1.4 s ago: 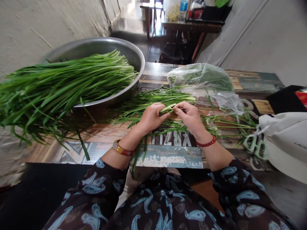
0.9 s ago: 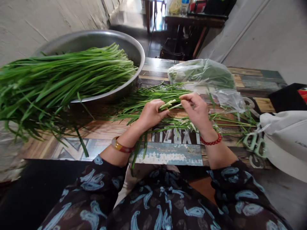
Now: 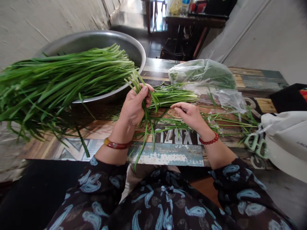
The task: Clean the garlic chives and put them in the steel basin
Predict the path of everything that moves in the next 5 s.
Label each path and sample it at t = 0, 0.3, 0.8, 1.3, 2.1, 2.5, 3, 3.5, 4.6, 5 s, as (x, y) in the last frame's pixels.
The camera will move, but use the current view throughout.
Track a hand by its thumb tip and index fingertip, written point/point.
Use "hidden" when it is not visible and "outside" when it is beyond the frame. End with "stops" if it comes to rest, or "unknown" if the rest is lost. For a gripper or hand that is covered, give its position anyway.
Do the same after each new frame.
small bunch of garlic chives: (144, 107) (136, 98) (140, 110) (149, 114) (152, 116) (152, 115) (151, 114) stops
left hand: (150, 84)/(151, 93) (133, 79)/(137, 90) (158, 100)/(156, 101) (168, 101)/(170, 105) (171, 107)/(168, 112) (169, 102)/(163, 106) (168, 104)/(164, 110) (168, 104)/(164, 110) (166, 98)/(163, 102) (169, 100)/(168, 100)
right hand: (175, 109)/(170, 110) (186, 101)/(182, 100) (190, 105)/(187, 105) (182, 104)/(181, 105) (208, 86)/(201, 96) (204, 90)/(202, 90) (192, 100)/(190, 96) (191, 101)/(189, 98) (185, 101)/(182, 103) (180, 106)/(180, 103)

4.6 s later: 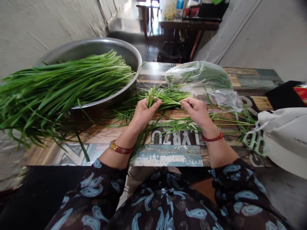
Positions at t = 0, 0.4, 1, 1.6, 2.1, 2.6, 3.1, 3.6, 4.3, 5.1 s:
small bunch of garlic chives: (145, 116) (147, 117) (149, 119) (147, 120) (152, 118) (151, 119) (143, 114) (143, 115) (146, 117) (149, 118)
left hand: (163, 100)/(160, 104) (165, 102)/(165, 102) (167, 109)/(164, 114) (166, 110)/(159, 117) (162, 113)/(166, 112) (166, 112)/(170, 107) (153, 104)/(155, 102) (156, 100)/(156, 105) (163, 103)/(164, 105) (166, 111)/(161, 117)
right hand: (182, 102)/(179, 105) (177, 107)/(177, 105) (176, 108)/(176, 107) (171, 108)/(172, 112) (183, 101)/(180, 105) (176, 108)/(176, 110) (202, 89)/(196, 93) (188, 102)/(187, 103) (175, 108)/(175, 111) (175, 110)/(172, 100)

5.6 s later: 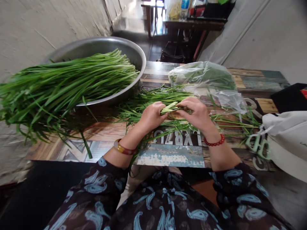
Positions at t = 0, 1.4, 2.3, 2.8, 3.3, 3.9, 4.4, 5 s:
small bunch of garlic chives: (152, 118) (151, 117) (149, 117) (149, 115) (147, 114) (144, 113) (151, 119) (151, 119)
left hand: (167, 112)/(163, 117) (168, 110)/(165, 114) (166, 109)/(162, 114) (165, 101)/(161, 109) (162, 99)/(160, 104) (157, 95)/(158, 100) (171, 110)/(165, 117) (167, 111)/(165, 115)
right hand: (177, 110)/(177, 109) (177, 113)/(177, 115) (195, 97)/(193, 105) (192, 102)/(189, 103) (191, 101)/(189, 103) (191, 96)/(187, 103) (181, 102)/(175, 108) (188, 96)/(185, 103)

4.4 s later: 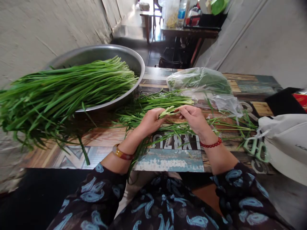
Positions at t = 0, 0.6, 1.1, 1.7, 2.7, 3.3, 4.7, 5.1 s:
small bunch of garlic chives: (151, 123) (151, 123) (147, 120) (146, 120) (148, 122) (150, 122) (145, 118) (149, 120)
left hand: (170, 115)/(164, 121) (166, 115)/(164, 119) (162, 107)/(158, 113) (160, 104)/(158, 110) (164, 111)/(158, 118) (163, 115)/(162, 119) (160, 103)/(160, 108) (167, 112)/(169, 111)
right hand: (179, 107)/(174, 112) (187, 101)/(184, 108) (187, 104)/(186, 103) (185, 103)/(183, 110) (178, 115)/(179, 115) (184, 105)/(181, 112) (181, 107)/(179, 111) (176, 112)/(174, 113)

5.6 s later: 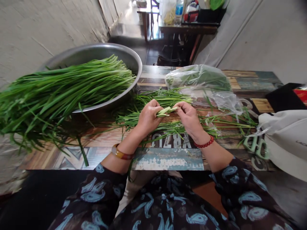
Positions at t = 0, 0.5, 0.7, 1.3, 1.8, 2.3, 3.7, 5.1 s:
small bunch of garlic chives: (149, 119) (148, 119) (147, 119) (148, 120) (148, 121) (147, 122) (190, 101) hidden
left hand: (167, 112)/(163, 117) (163, 111)/(160, 116) (164, 111)/(160, 116) (166, 113)/(159, 120) (165, 115)/(162, 119) (156, 117)/(163, 113) (203, 79)/(194, 91) unknown
right hand: (174, 106)/(174, 109) (176, 110)/(176, 108) (172, 113)/(171, 114) (190, 97)/(186, 109) (177, 108)/(174, 108) (166, 129)/(163, 100) unknown

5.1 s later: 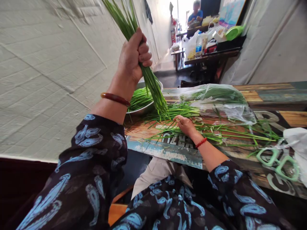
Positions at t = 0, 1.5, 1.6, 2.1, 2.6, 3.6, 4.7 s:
small bunch of garlic chives: (141, 59) (147, 83) (141, 83) (119, 66) (127, 92) hidden hidden
left hand: (135, 14)/(142, 41) (142, 57)/(142, 67) (137, 54)/(137, 66) (127, 40)/(128, 47) (145, 90)/(139, 81) (177, 117)/(176, 106) (182, 132)/(194, 136)
right hand: (177, 121)/(173, 121) (171, 123)/(170, 125) (170, 126)/(169, 127) (169, 132)/(168, 132) stops

